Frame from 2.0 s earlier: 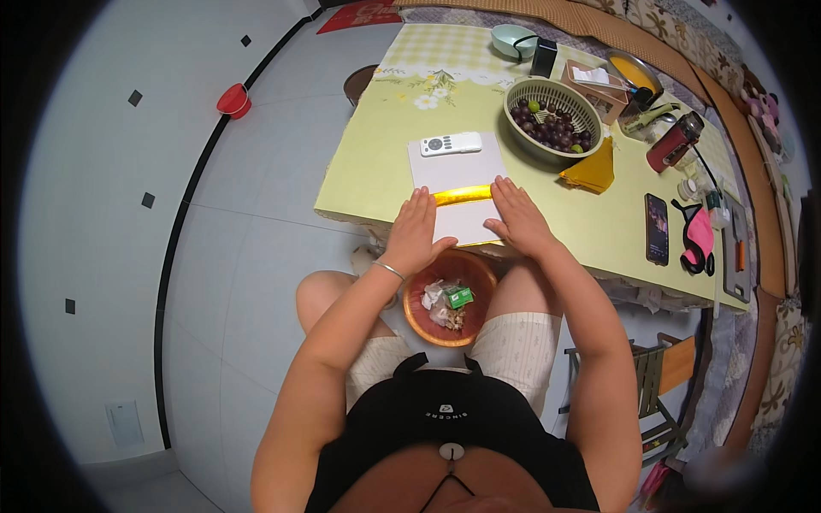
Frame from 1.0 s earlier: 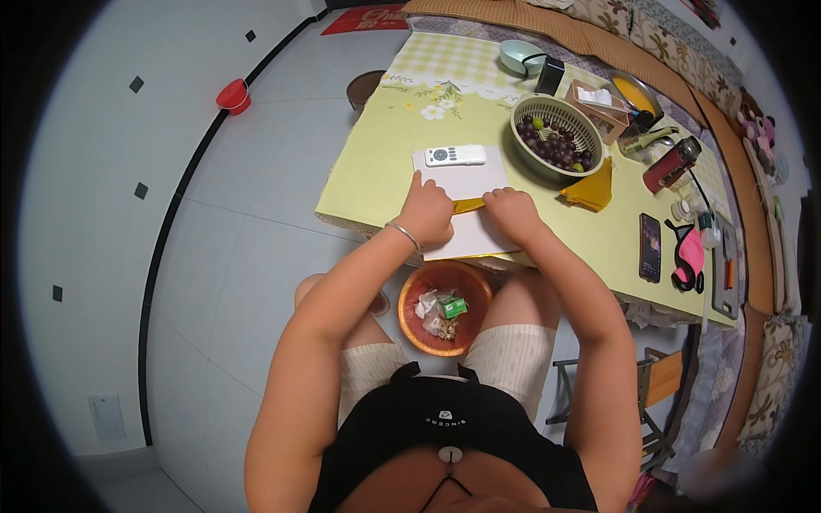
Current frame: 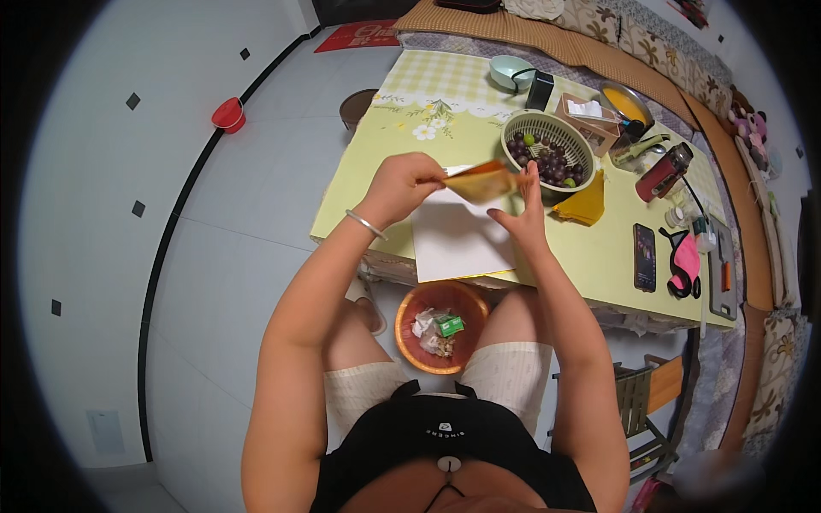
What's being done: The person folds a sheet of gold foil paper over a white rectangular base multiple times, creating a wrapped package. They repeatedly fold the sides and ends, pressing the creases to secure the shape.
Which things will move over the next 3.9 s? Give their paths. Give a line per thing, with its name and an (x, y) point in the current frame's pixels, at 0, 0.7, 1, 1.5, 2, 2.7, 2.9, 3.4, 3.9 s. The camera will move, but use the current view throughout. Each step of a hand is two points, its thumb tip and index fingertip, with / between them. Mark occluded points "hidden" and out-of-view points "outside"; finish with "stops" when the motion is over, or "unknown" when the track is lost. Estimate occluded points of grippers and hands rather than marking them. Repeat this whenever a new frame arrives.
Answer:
gold foil paper sheet: (480, 182) (460, 241) (453, 244) (455, 236) stops
left hand: (438, 187)/(443, 183) (444, 283)/(443, 273) (433, 270)/(431, 265) (429, 236)/(423, 223) (464, 280)/(450, 233) (466, 284)/(457, 236) (465, 282)/(458, 237) (466, 292)/(454, 234) (467, 294)/(453, 235)
right hand: (491, 208)/(534, 162) (474, 280)/(472, 268) (476, 274)/(476, 269) (484, 232)/(491, 233) (491, 225)/(500, 230) (493, 229)/(501, 232) (495, 227)/(503, 216) (453, 278)/(465, 230) (459, 277)/(470, 230)

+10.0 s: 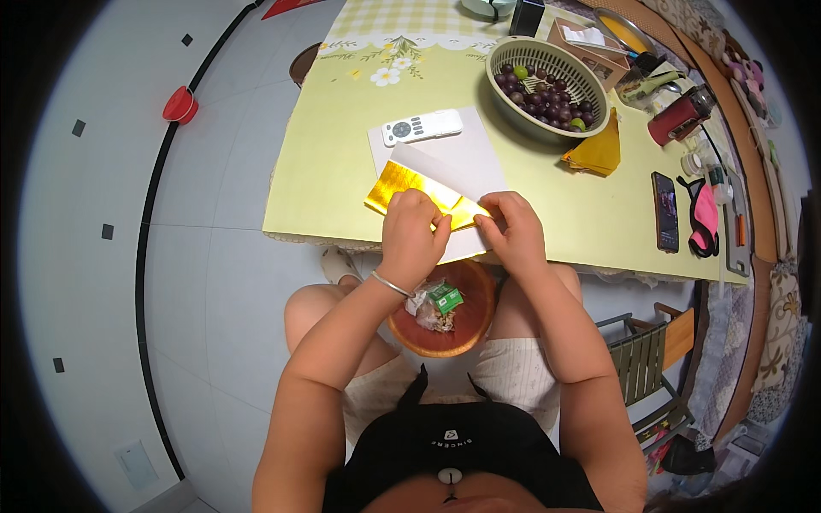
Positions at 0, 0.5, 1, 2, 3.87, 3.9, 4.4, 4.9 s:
gold foil paper sheet: (434, 190) (433, 188) (431, 192) (439, 210) (449, 215) stops
left hand: (446, 220)/(436, 222) (445, 219)/(434, 224) (424, 223)/(419, 221) (409, 222)/(406, 199) (429, 230)/(422, 211) (429, 228)/(421, 212) (425, 215)/(421, 180) (452, 261)/(444, 208)
right hand: (480, 218)/(486, 204) (446, 279)/(453, 218) (449, 285)/(439, 223) (444, 234)/(453, 227) (476, 204)/(476, 186) (477, 202)/(476, 184) (476, 195)/(449, 167) (476, 215)/(463, 180)

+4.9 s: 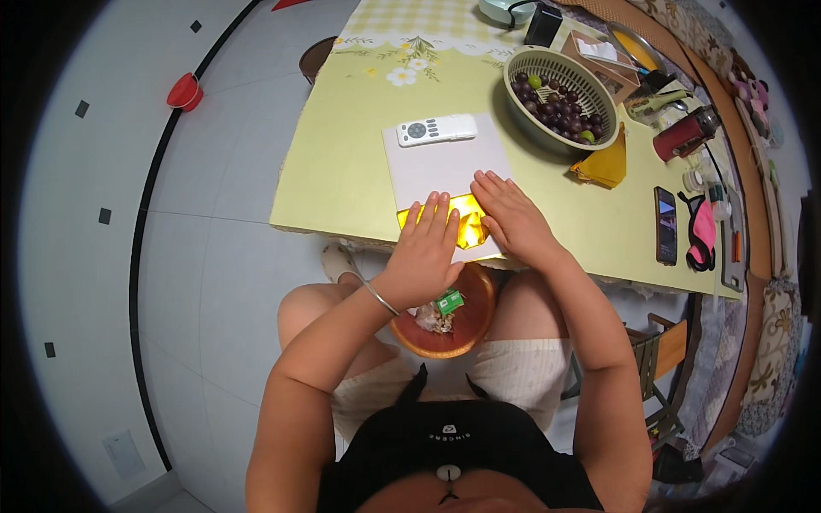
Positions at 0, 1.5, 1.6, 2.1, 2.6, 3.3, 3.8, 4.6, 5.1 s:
gold foil paper sheet: (464, 221) (460, 221) (467, 197) (450, 148) (461, 152) (468, 164) (630, 123) (611, 157) (607, 160)
left hand: (459, 263)/(454, 210) (423, 225)/(427, 207) (421, 208)/(421, 196) (395, 161)/(394, 160) (404, 167)/(404, 155) (410, 174)/(409, 171) (411, 169)/(411, 151) (453, 230)/(451, 212) (469, 243)/(469, 232)
right hand: (485, 219)/(475, 184) (509, 223)/(510, 213) (511, 200)/(514, 194) (511, 167)/(514, 159) (513, 174)/(514, 160) (519, 178)/(519, 179) (597, 170)/(596, 172) (601, 169)/(593, 174) (618, 177)/(622, 171)

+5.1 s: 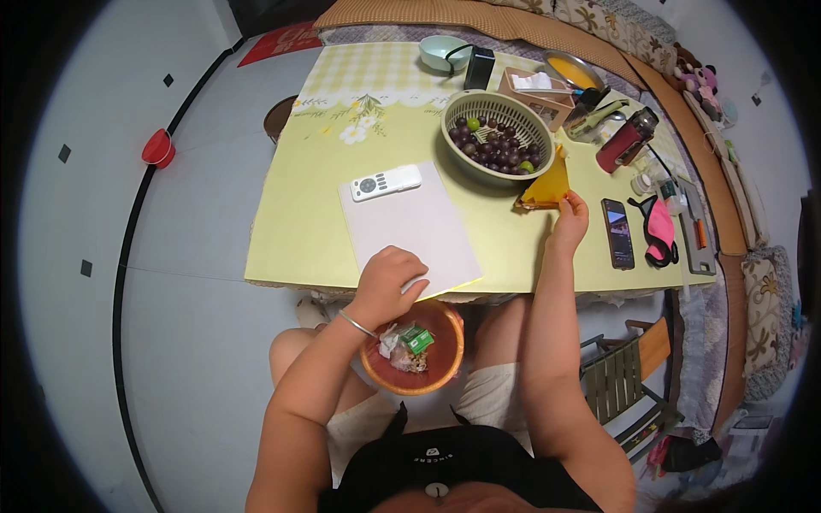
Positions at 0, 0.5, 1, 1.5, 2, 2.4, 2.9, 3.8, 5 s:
gold foil paper sheet: (414, 241) (414, 241) (414, 241) (414, 241) (414, 241) (403, 245) (396, 245) (399, 226) (396, 225)
red thermos bottle: (626, 141) (626, 141) (626, 143) (608, 181) stops
left hand: (425, 282)/(424, 272) (421, 270)/(419, 269) (417, 272)/(417, 268) (419, 267)/(417, 266) (428, 297)/(424, 278) (415, 303)/(411, 301) (417, 282)/(411, 281) (368, 246)/(351, 216) (423, 294)/(414, 238)
right hand: (564, 198)/(568, 191) (618, 145)/(641, 148) (627, 125)/(648, 139) (616, 169)/(636, 167) (611, 176)/(639, 170) (527, 246)/(526, 230) (466, 273)/(457, 245) (447, 202)/(458, 210) (448, 207)/(457, 187)

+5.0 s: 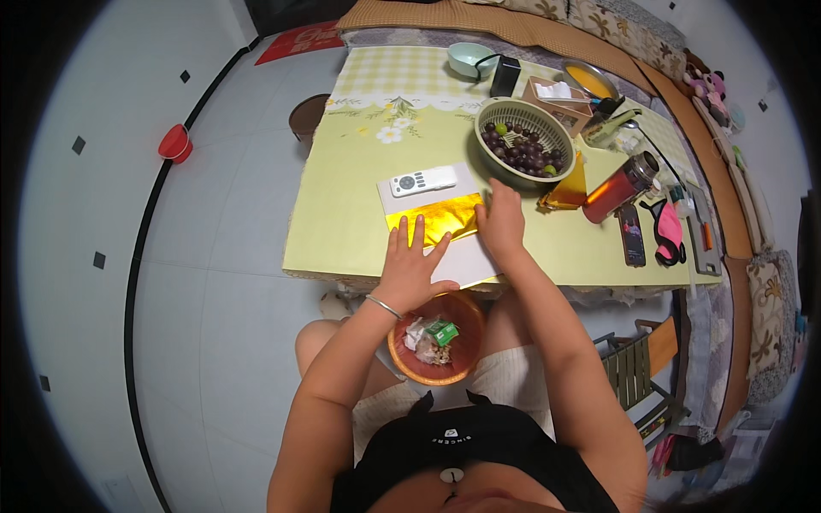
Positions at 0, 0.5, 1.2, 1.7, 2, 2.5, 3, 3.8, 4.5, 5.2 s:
gold foil paper sheet: (437, 219) (436, 219) (433, 225) (435, 226) (433, 225) (433, 226) (434, 223) (440, 233) (442, 235) (450, 230)
left hand: (455, 285)/(447, 234) (446, 292)/(419, 233) (395, 226)/(391, 212) (382, 220)/(382, 218) (382, 214)/(382, 214) (384, 224)/(381, 219) (389, 224)/(389, 220) (397, 241)/(391, 248) (399, 252)/(393, 245) (419, 263)/(434, 235)
right hand: (478, 206)/(487, 187) (448, 254)/(462, 208) (473, 203)/(475, 186) (477, 203)/(478, 190) (479, 202)/(478, 191) (478, 202)/(477, 192) (479, 202)/(476, 194) (482, 214)/(486, 221) (483, 224)/(492, 229) (441, 262)/(441, 226)

